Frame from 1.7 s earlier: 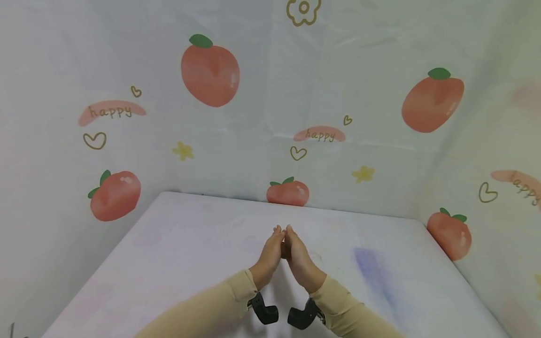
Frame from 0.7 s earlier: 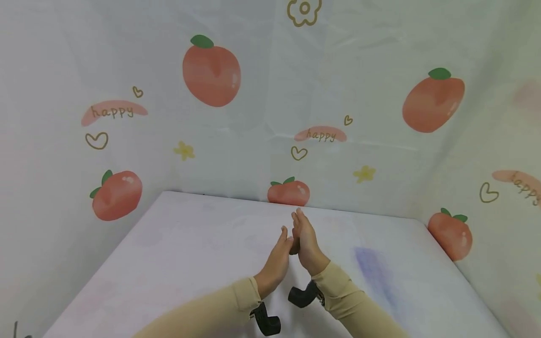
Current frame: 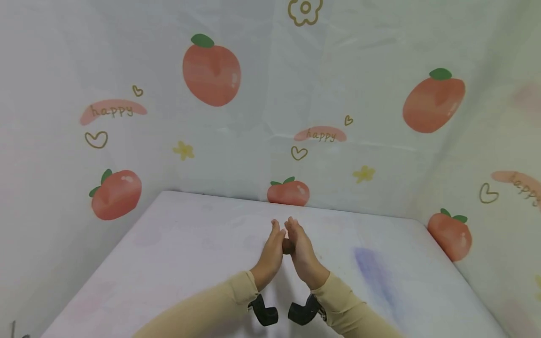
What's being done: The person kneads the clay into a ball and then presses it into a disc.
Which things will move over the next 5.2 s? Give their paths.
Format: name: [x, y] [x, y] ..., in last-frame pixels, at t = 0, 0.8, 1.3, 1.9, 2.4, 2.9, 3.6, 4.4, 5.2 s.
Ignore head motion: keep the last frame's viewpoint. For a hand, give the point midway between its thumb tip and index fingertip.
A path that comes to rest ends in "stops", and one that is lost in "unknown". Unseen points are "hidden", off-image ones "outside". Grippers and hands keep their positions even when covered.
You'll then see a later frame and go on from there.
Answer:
right hand: [286, 221] [291, 215] [277, 231] [295, 209] [278, 231] [291, 218] [296, 215] [289, 219] [278, 229]

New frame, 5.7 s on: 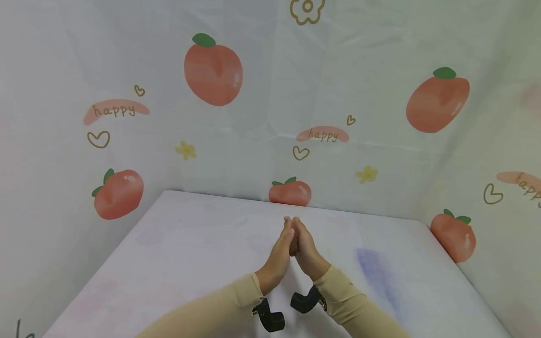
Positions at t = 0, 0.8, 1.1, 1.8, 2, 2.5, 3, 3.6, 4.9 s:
left hand: [287, 224] [285, 230] [278, 217] [289, 228] [282, 220] [277, 228] [283, 223] [275, 219] [286, 227]
right hand: [286, 225] [297, 212] [285, 224] [302, 210] [295, 222] [295, 214] [297, 221] [292, 226] [301, 223]

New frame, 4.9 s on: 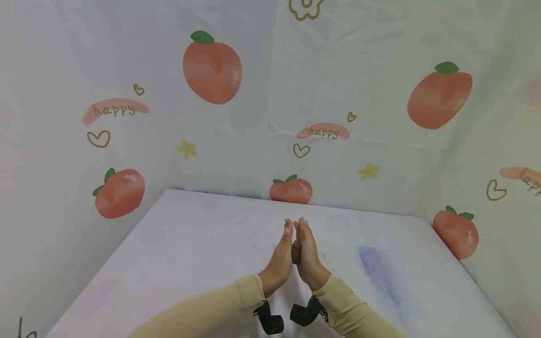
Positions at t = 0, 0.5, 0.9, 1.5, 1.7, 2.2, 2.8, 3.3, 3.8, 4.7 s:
brown clay ball: [296, 253] [293, 255] [291, 255] [285, 250] [287, 253] [293, 258] [281, 250] [292, 255] [292, 257] [286, 254]
left hand: [287, 226] [282, 225] [281, 230] [275, 217] [282, 225] [286, 231] [268, 213] [282, 231] [282, 232] [274, 215]

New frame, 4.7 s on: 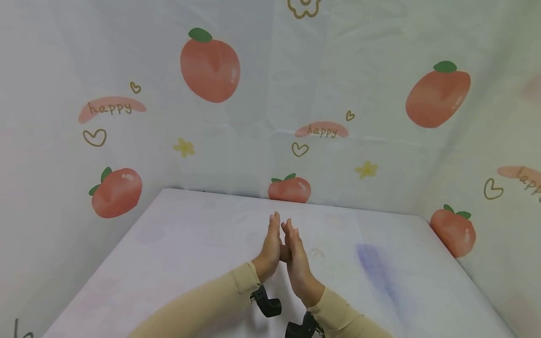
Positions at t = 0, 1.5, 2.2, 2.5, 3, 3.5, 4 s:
left hand: [273, 214] [278, 225] [275, 214] [268, 212] [275, 221] [282, 227] [280, 221]
right hand: [289, 224] [297, 219] [299, 219] [292, 224] [294, 215] [306, 211] [302, 213]

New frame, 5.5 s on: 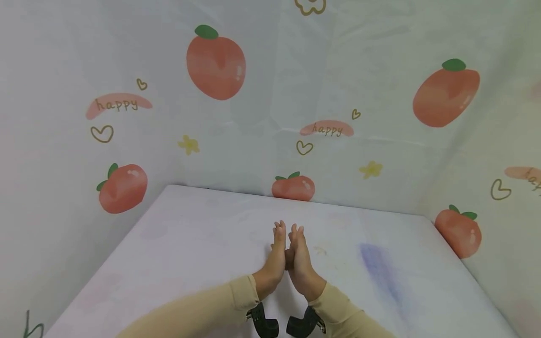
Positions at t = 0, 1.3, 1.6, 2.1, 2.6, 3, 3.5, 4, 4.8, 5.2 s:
left hand: [277, 225] [274, 224] [281, 230] [282, 233] [275, 218] [279, 217] [287, 236] [282, 222] [289, 232] [281, 231]
right hand: [298, 225] [295, 215] [299, 212] [309, 210] [298, 224] [296, 229] [309, 208] [285, 235] [296, 227] [292, 228]

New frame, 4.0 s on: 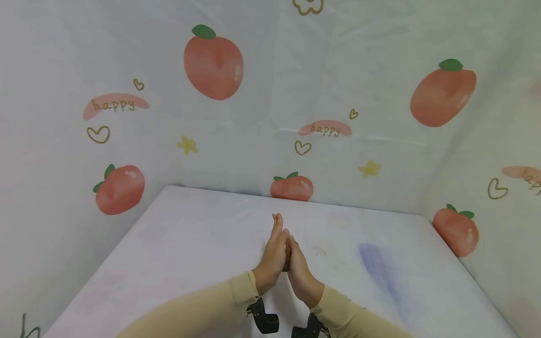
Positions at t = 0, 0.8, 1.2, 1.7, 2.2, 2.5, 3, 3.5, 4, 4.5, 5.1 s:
brown clay ball: [287, 259] [292, 257] [289, 258] [291, 259] [299, 255] [289, 253] [297, 252] [287, 252] [297, 255] stops
left hand: [281, 222] [287, 232] [280, 232] [286, 228] [290, 234] [278, 219] [287, 230] [278, 221] [286, 230] [291, 238] [280, 229]
right hand: [283, 235] [295, 228] [291, 228] [288, 237] [299, 219] [288, 231] [301, 215] [292, 228] [305, 221] [300, 227] [300, 222]

